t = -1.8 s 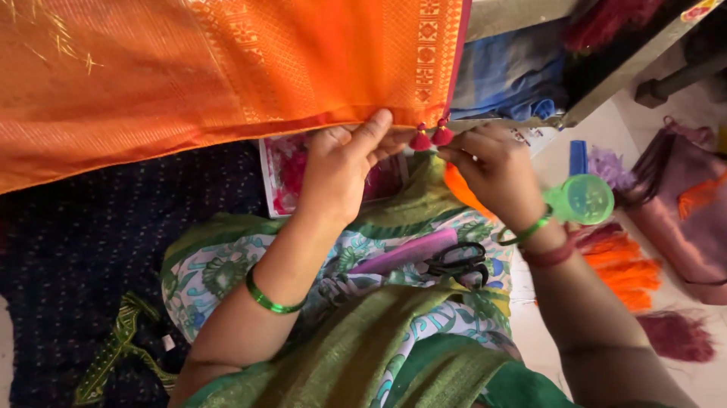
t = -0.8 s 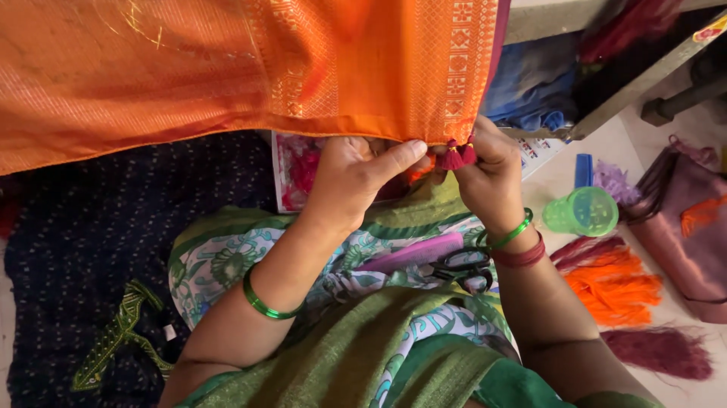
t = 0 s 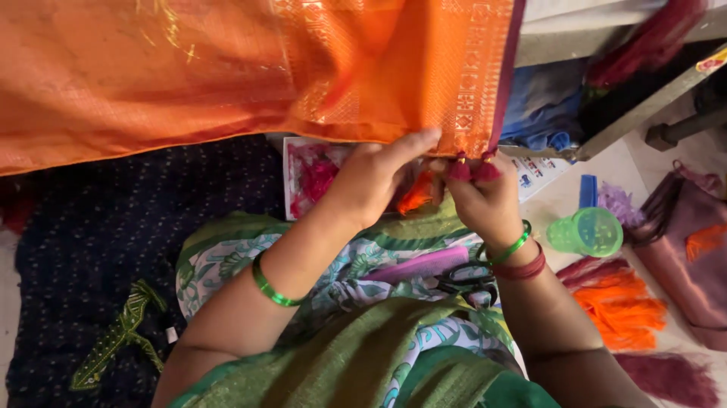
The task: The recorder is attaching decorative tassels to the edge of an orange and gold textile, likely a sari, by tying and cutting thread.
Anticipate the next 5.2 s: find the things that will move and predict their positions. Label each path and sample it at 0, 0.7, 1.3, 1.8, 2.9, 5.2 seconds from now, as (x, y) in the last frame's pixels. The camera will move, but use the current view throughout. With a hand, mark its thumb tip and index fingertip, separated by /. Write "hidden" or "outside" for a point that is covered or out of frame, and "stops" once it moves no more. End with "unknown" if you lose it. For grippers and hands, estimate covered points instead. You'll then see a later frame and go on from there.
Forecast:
orange and gold sari: (259, 73) (261, 70) (261, 65) (262, 65) (253, 61) (240, 74)
orange tassel thread bundle: (417, 193) (423, 183) (416, 172) (423, 174) (429, 170) (501, 95)
metal needle: hidden hidden (445, 135) (443, 131) (480, 124) hidden
left hand: (431, 137)/(443, 132) (449, 128)/(457, 123) (426, 148)/(436, 149) (431, 136)/(443, 139) (428, 145)/(445, 146) (426, 128)/(435, 123)
right hand: (439, 162)/(434, 158) (446, 173)/(434, 170) (507, 147)/(511, 132) (448, 136)/(455, 133) (495, 112)/(499, 112) unknown

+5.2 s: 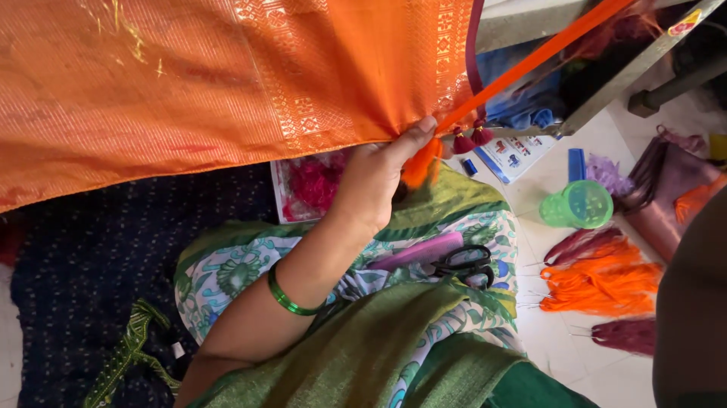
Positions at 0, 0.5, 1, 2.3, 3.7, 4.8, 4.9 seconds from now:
orange and gold sari: (233, 83) (242, 82) (256, 91) (251, 96) (232, 80) (227, 69) (223, 67)
orange tassel thread bundle: (500, 85) hidden hidden (422, 165) (404, 156) (397, 183) (392, 168)
pink comb: (416, 252) (416, 252) (416, 252) (416, 252) (498, 171) (442, 228) (420, 254)
left hand: (426, 124)/(434, 118) (430, 129)/(438, 132) (434, 152)/(439, 136) (417, 129)/(420, 114) (414, 110)/(417, 123) (408, 115)/(411, 107) (407, 115)/(409, 105)

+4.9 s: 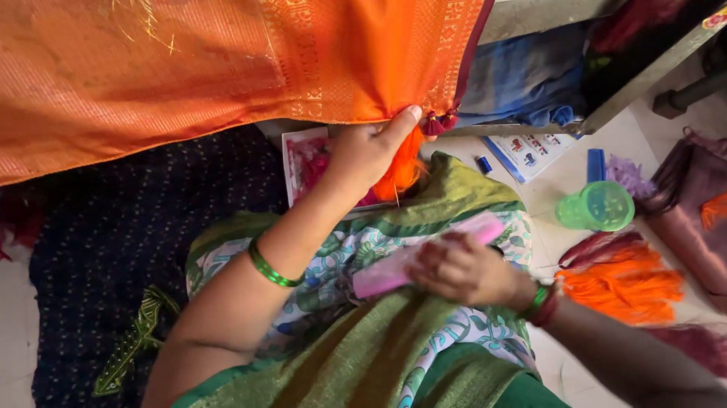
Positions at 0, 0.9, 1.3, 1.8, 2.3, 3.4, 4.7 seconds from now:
orange and gold sari: (233, 66) (256, 89) (254, 83) (261, 83) (249, 73) (249, 75) (254, 72)
orange tassel thread bundle: (401, 168) (408, 165) (415, 165) (409, 169) (420, 174) (409, 166) (417, 173)
pink comb: (428, 256) (397, 258) (397, 258) (397, 258) (397, 258) (384, 269) (562, 164)
left hand: (417, 114)/(418, 105) (414, 120)/(426, 118) (422, 126)/(437, 126) (422, 120)/(433, 113) (420, 149)/(431, 157) (425, 116)/(428, 105) (422, 126)/(426, 109)
right hand: (431, 272)/(409, 262) (416, 212)/(404, 212) (414, 204)/(409, 184) (401, 216)/(388, 219) (470, 146)/(471, 116) (408, 266)/(392, 253) (507, 154)/(522, 153)

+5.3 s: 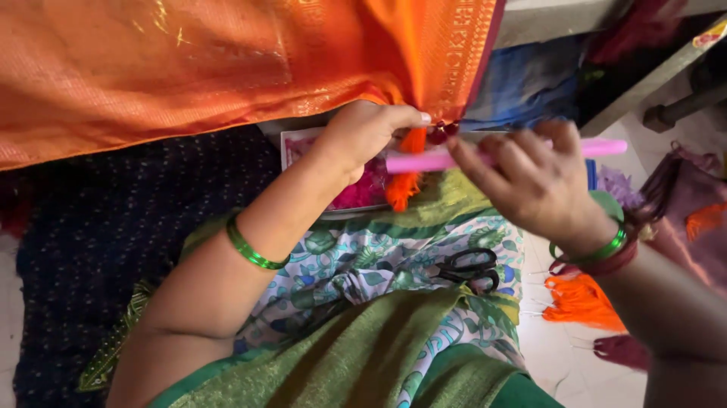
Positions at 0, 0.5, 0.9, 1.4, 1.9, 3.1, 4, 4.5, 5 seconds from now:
orange and gold sari: (241, 62) (244, 61) (238, 56) (245, 60) (239, 57) (233, 56) (235, 53) (266, 78) (258, 76)
orange tassel thread bundle: (404, 172) (418, 162) (411, 179) (416, 167) (416, 161) (431, 147) (427, 163) (424, 172) (424, 152)
pink comb: (505, 155) (400, 263) (410, 249) stops
left hand: (420, 116)/(426, 119) (422, 144)/(431, 149) (419, 162)/(427, 166) (425, 132)/(429, 139) (421, 161)/(416, 152) (441, 136)/(438, 130) (443, 146)/(446, 128) (431, 136)/(437, 148) (418, 127)/(421, 137)
right hand: (479, 166)/(450, 142) (431, 263)/(410, 252) (436, 115)/(423, 130) (426, 154)/(425, 154) (434, 124)/(424, 130) (438, 87)/(440, 80) (391, 142)/(369, 161) (483, 189)/(480, 187) (678, 140)/(681, 129)

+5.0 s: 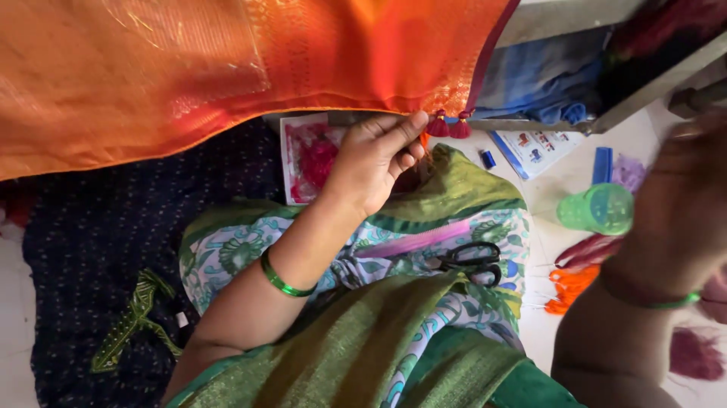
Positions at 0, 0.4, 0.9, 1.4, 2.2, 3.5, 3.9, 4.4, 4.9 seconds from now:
orange and gold sari: (244, 62) (257, 70) (257, 69) (241, 65) (204, 73) (229, 61) (235, 55) (230, 68) (240, 67)
orange tassel thread bundle: (421, 144) (436, 155) (433, 145) (412, 183) (386, 145) hidden (394, 165) (380, 143) (401, 133)
left hand: (415, 118)/(418, 128) (434, 123)/(440, 135) (431, 120)/(435, 138) (428, 153)/(440, 141) (402, 131)/(401, 119) (406, 128)/(404, 122) (410, 128)/(416, 128) (401, 141)/(399, 135) (420, 131)/(415, 127)
right hand: (705, 132)/(709, 120) (440, 181)/(468, 146) (428, 178)/(450, 151) (455, 122)/(444, 119) (392, 98)/(387, 93) (412, 102)/(406, 92) (419, 132)/(418, 112) (424, 143)/(386, 132) (427, 102)/(426, 89)

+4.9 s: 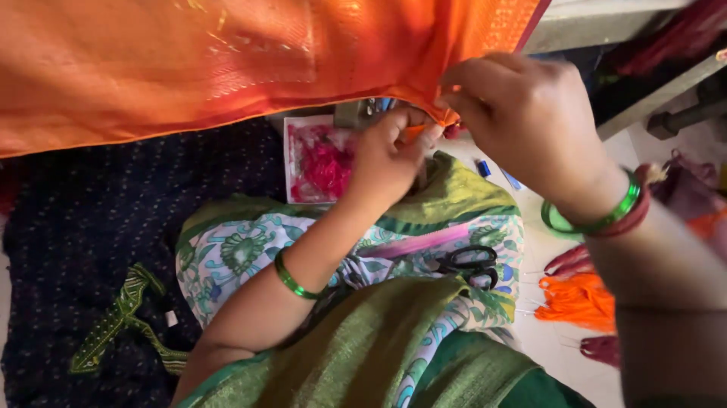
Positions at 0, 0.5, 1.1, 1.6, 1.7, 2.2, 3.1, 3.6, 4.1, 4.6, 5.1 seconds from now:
orange and gold sari: (259, 59) (262, 55) (265, 48) (260, 40) (257, 40) (259, 43) (270, 43) (277, 37) stops
orange tassel thread bundle: (415, 133) (424, 136) (435, 146) (415, 149) (423, 137) (425, 153) (421, 160) (425, 163) (419, 157) (429, 167) (429, 167)
left hand: (434, 131)/(429, 127) (434, 139)/(421, 136) (434, 128)/(427, 129) (416, 124)/(415, 130) (422, 128)/(423, 131) (420, 126)/(413, 126) (421, 132)/(417, 130) (432, 141)/(430, 139) (445, 155)/(439, 147) (436, 134)/(463, 104) (408, 139)/(421, 117)
right hand: (450, 101)/(450, 88) (448, 124)/(444, 123) (446, 123)/(446, 126) (438, 121)/(443, 123) (438, 122)/(443, 124) (438, 120)/(445, 121) (454, 124)/(442, 109) (453, 139)/(456, 122) (453, 131)/(459, 125) (466, 139)/(464, 129) (461, 128)/(468, 122)

